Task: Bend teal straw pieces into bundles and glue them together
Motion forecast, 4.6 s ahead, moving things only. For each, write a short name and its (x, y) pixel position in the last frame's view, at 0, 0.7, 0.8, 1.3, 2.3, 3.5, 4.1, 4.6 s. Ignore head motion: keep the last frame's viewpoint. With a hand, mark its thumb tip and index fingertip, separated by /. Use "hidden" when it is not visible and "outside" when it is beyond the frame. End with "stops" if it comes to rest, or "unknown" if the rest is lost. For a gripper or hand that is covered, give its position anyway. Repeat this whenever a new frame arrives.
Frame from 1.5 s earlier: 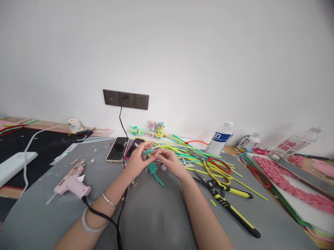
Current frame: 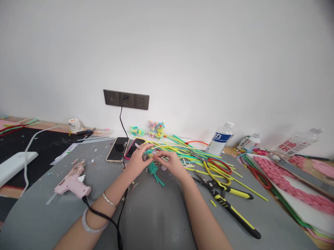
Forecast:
teal straw bundle with yellow-green piece: (151, 161) (151, 161) (151, 161) (151, 161) (151, 165) (151, 165) (155, 153) (151, 151)
left hand: (153, 157)/(155, 146) (153, 157)/(155, 147) (153, 157)/(155, 147) (154, 158)/(155, 146) (162, 168)/(163, 164) (147, 150)/(154, 149) (155, 152)/(155, 147) (151, 148)/(150, 146)
right hand: (154, 157)/(153, 159) (156, 159)/(154, 161) (156, 158)/(155, 160) (158, 151)/(161, 160) (171, 144)/(169, 149) (150, 155)/(157, 163) (154, 155)/(153, 156) (160, 149)/(158, 162)

